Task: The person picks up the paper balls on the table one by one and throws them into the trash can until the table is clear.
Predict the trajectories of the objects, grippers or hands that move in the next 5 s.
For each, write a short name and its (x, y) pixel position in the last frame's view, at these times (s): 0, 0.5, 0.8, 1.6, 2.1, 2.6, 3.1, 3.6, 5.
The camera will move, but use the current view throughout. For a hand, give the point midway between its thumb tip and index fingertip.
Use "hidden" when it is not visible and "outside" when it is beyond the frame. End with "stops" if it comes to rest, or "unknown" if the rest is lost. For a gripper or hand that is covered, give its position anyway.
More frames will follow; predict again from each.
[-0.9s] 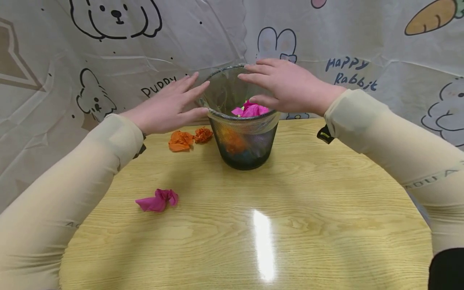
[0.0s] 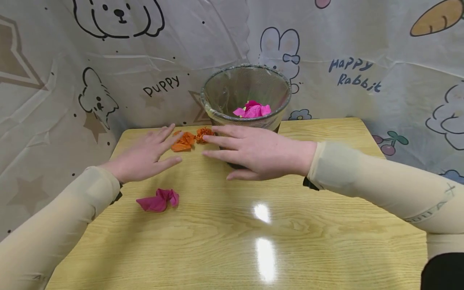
pink crumpled paper ball: (159, 201) (159, 201) (159, 201) (168, 201) (171, 203) (172, 205) (173, 201) (174, 176) (211, 90)
left hand: (180, 145) (176, 177) (172, 191) (171, 198) (175, 202) (176, 199) (175, 199) (176, 177) (210, 93)
right hand: (212, 169) (221, 196) (220, 203) unknown

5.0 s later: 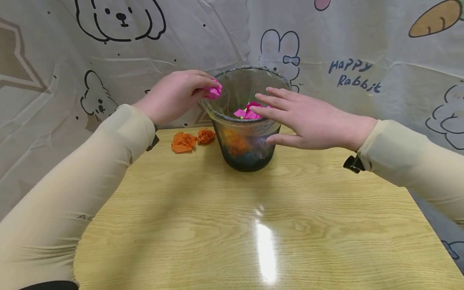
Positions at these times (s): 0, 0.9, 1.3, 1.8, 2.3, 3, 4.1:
pink crumpled paper ball: (213, 92) (239, 115) stops
left hand: (212, 95) (231, 87) (228, 85) (216, 88) (199, 96) (191, 121) (190, 143)

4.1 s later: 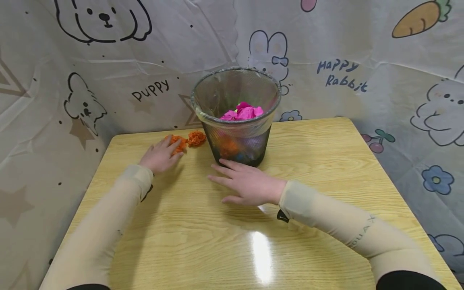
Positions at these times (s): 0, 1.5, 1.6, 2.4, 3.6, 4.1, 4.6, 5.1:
larger orange crumpled paper ball: (178, 144) (175, 144) (175, 144) (173, 148) (182, 171) (194, 183) (202, 189) (204, 192)
left hand: (180, 146) (179, 149) (178, 149) (176, 155) (183, 178) (193, 190) (199, 192) (205, 195)
right hand: (211, 187) (212, 190) (212, 190) (215, 192) (221, 193) (227, 195) (228, 198) (230, 199)

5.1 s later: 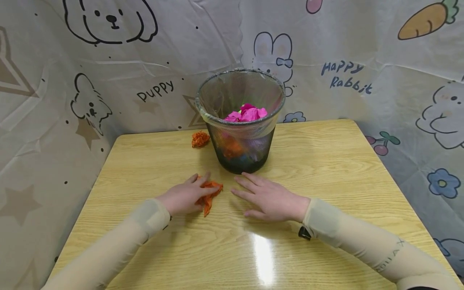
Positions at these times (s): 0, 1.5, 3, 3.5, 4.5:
larger orange crumpled paper ball: (209, 193) (194, 184) (208, 102) (221, 87) (235, 109)
left hand: (209, 195) (199, 190) (203, 110) (217, 95) (229, 101)
right hand: (233, 200) (238, 198) (248, 140) unknown

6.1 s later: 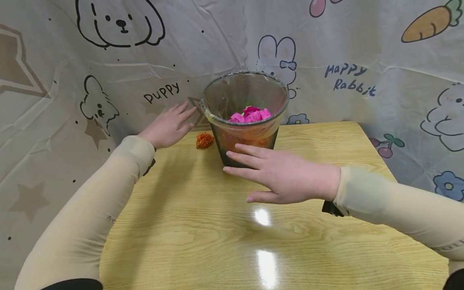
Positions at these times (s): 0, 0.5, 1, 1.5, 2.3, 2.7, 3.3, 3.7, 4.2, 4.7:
smaller orange crumpled paper ball: (204, 141) (204, 141) (204, 141) (206, 139) (204, 153) (204, 163) (204, 172) (204, 179) (204, 188) (207, 196)
left hand: (192, 117) (201, 137) (206, 142) (205, 148) (201, 153) (206, 156) (201, 169) (201, 175) (203, 188) (207, 196)

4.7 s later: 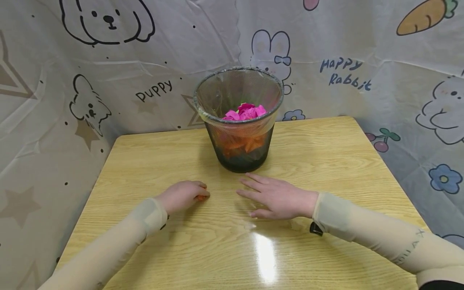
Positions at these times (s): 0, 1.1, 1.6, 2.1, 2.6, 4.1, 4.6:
smaller orange crumpled paper ball: (201, 197) (206, 162) (206, 135) (211, 99) (211, 87) (226, 106) (226, 106)
left hand: (202, 195) (204, 168) (205, 142) (209, 104) (212, 91) (223, 87) unknown
right hand: (239, 200) (245, 180) (250, 154) (255, 118) (256, 103) unknown

